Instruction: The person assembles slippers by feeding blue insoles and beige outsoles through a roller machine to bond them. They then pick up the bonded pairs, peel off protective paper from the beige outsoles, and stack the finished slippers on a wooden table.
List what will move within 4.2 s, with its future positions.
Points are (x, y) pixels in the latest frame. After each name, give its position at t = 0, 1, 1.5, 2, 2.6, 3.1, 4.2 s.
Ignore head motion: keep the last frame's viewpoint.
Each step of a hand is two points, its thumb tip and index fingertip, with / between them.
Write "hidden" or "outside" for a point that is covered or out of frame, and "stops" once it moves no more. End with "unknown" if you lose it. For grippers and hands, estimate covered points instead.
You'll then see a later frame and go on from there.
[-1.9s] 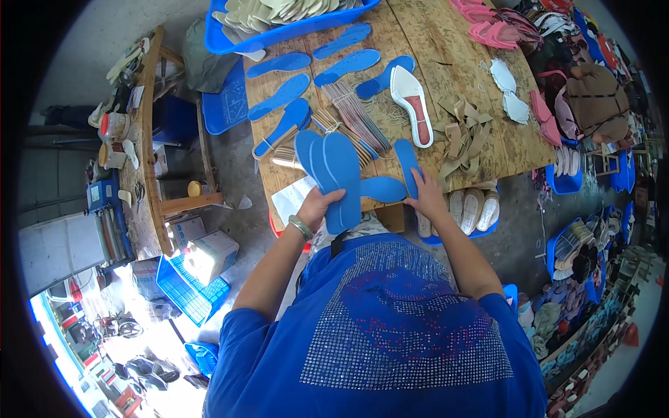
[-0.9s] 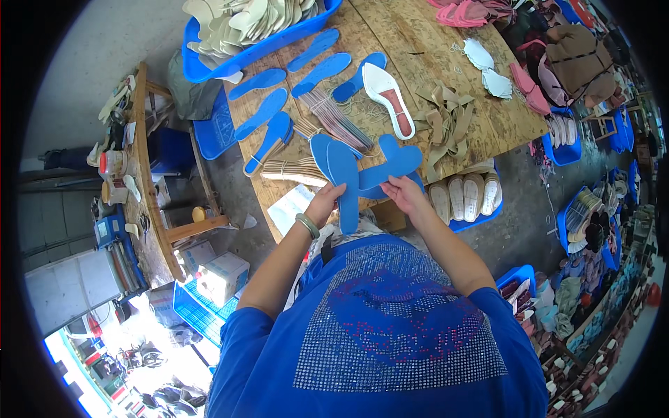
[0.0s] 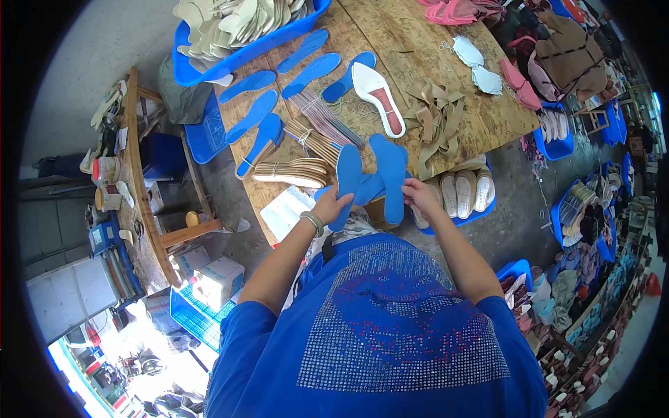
blue insole: (346, 186) (357, 184) (357, 179) stops
left hand: (352, 195)/(350, 190) (346, 192)/(341, 183) (342, 187)/(348, 192) (363, 210)/(349, 180) (306, 214)/(315, 212) (329, 210)/(332, 204) (439, 137)/(445, 125)
right hand: (400, 187)/(397, 185) (432, 150)/(431, 157) (375, 180)/(380, 184) (371, 214)/(357, 198) (443, 123)/(445, 125) (439, 119)/(452, 113) (456, 134)/(475, 115)

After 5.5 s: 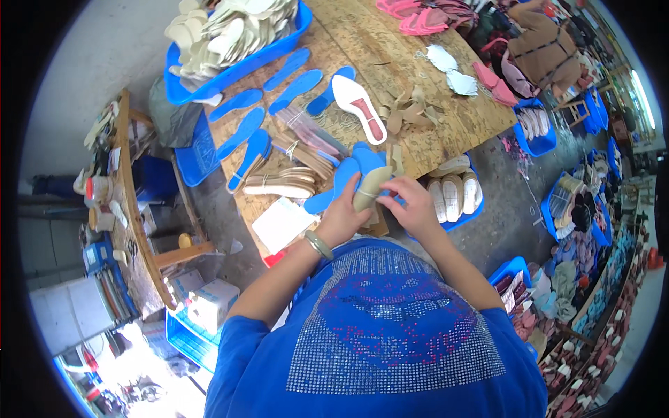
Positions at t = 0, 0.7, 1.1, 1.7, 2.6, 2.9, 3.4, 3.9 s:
stack of beige forefoot pads: (371, 188) (337, 197) (358, 201) (328, 252) (301, 295) (287, 274) (257, 271) (262, 220)
left hand: (370, 209)/(356, 173) (349, 219)/(323, 184) (360, 225)/(342, 187) (335, 264)/(321, 237) (288, 278)/(315, 277) (260, 273)/(293, 267) (245, 279)/(251, 265) (244, 262)/(263, 260)
right hand: (384, 197)/(388, 186) (347, 216)/(352, 210) (368, 220)/(370, 211) (424, 145)/(424, 143) (307, 293)/(292, 284) (288, 269)/(291, 256) (255, 258)/(253, 260) (267, 221)/(266, 210)

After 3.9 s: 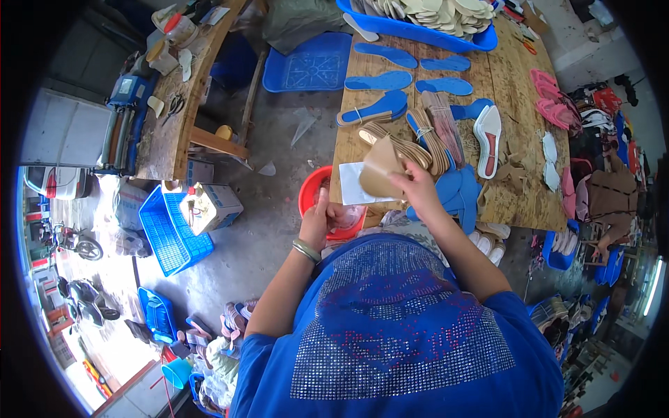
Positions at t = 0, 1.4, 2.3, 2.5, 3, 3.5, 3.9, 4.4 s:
stack of beige forefoot pads: (382, 170) (372, 198) (360, 196) (350, 189) (378, 185) (384, 178) stops
stack of beige forefoot pads: hidden hidden (390, 196) (396, 192) (389, 189) (391, 179) (399, 175) (420, 154)
left hand: (324, 194)/(341, 203) (366, 197)/(366, 183) (355, 195)/(357, 187) (344, 189)/(344, 180) (366, 181)/(378, 175) (359, 169)/(386, 165) stops
right hand: (390, 175)/(390, 164) (382, 203)/(386, 183) (393, 200)/(391, 191) (396, 194)/(395, 184) (396, 191)/(388, 173) (400, 178)/(398, 160) (408, 175)/(406, 160) (435, 155)/(432, 140)

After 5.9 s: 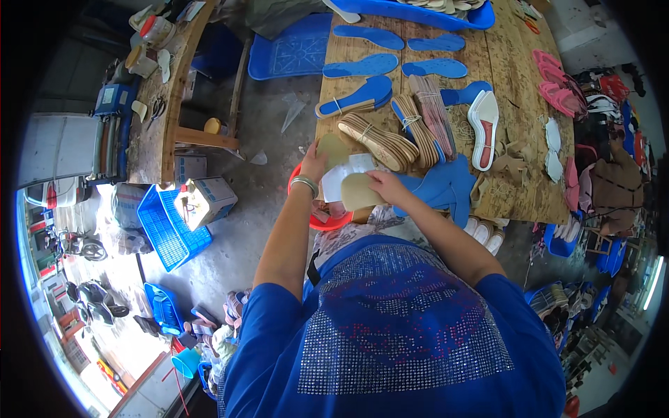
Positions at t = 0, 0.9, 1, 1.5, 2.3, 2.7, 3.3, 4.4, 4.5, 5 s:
tied bundle of tan and blue insoles: (377, 141) (370, 138) (360, 129) (342, 167) (356, 178) (362, 172) (375, 122) (373, 115) stops
beige insole with red print: hidden hidden hidden hidden hidden (384, 159) (405, 116) (397, 142) (401, 144) (396, 170)
left hand: (326, 152)/(321, 141) (343, 178)/(344, 173) (344, 173)/(356, 175) (333, 152)/(359, 149) (375, 176)/(368, 158) (379, 173)/(369, 152) (391, 136)/(388, 126) (332, 140)/(323, 132) (310, 148)/(305, 143) (346, 183)/(338, 173)
right hand: (370, 185)/(366, 175) (381, 148)/(386, 127) (378, 143)/(379, 122) (379, 170)/(380, 152) (370, 194)/(377, 161) (378, 190)/(380, 173) (396, 150)/(403, 130) (399, 155)/(394, 146) (403, 155)/(398, 147) (402, 178)/(403, 170)

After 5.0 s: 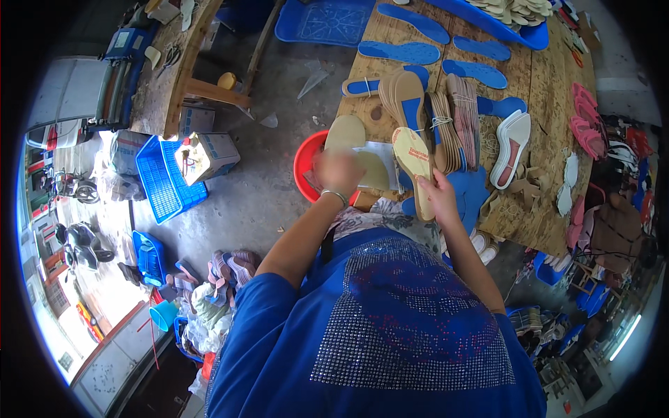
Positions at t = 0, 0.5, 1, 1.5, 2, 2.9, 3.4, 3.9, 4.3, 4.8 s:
single beige forefoot pad: hidden (345, 169) (346, 186) (330, 183) (337, 170) (347, 172) (336, 170) (344, 169) (345, 167) (351, 173)
beige insole with red print: (416, 169) (423, 176) (396, 154) (445, 159) (386, 194) (380, 198) (373, 195) (379, 195) (380, 197) (366, 184)
left hand: (359, 169)/(353, 156) (366, 167)/(366, 165) (327, 188)/(342, 178) (306, 178)/(336, 163) (315, 152)/(352, 140) (315, 150)/(357, 136) (337, 172)/(356, 145) (348, 177)/(362, 157) (358, 182)/(366, 163) (367, 175)/(375, 159)
right hand: (420, 179)/(422, 170) (428, 183)/(429, 173) (401, 177)/(390, 158) (443, 180)/(439, 158) (405, 213)/(401, 190) (399, 212)/(395, 194) (392, 209)/(389, 192) (401, 176)/(395, 164) (408, 170)/(405, 162) (389, 198)/(394, 179)

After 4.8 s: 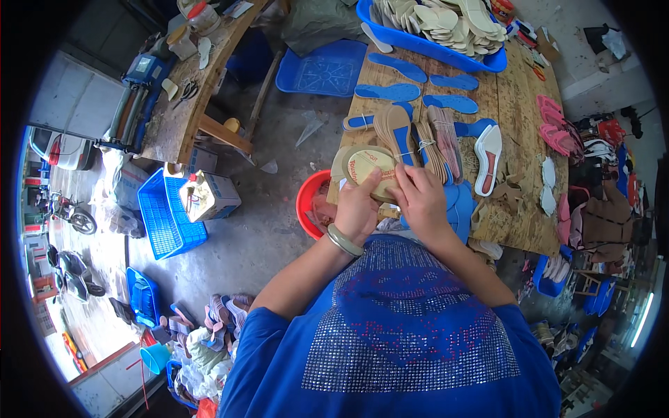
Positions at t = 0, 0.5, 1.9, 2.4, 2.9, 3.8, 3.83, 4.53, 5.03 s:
single beige forefoot pad: (364, 169) (359, 153) (358, 156) (369, 135) (384, 122) (359, 138) (361, 141) hidden hidden
beige insole with red print: (376, 178) (392, 180) (384, 182) (397, 170) (391, 166) (368, 169) (370, 170) (402, 146) (402, 146)
left hand: (376, 169)/(381, 159) (371, 158)/(379, 148) (369, 158)/(375, 148) (341, 139)/(376, 133) (362, 142)/(381, 157) (346, 148)/(358, 152) (348, 148)/(360, 152) (342, 195)/(343, 197) (399, 189)/(396, 184)
right hand: (394, 187)/(398, 168) (426, 150)/(413, 151) (394, 161)/(399, 151) (407, 144)/(391, 151) (402, 155)/(392, 157) (380, 187)/(374, 184) (381, 192)/(376, 188) (438, 172)/(448, 160) (423, 188)/(439, 170)

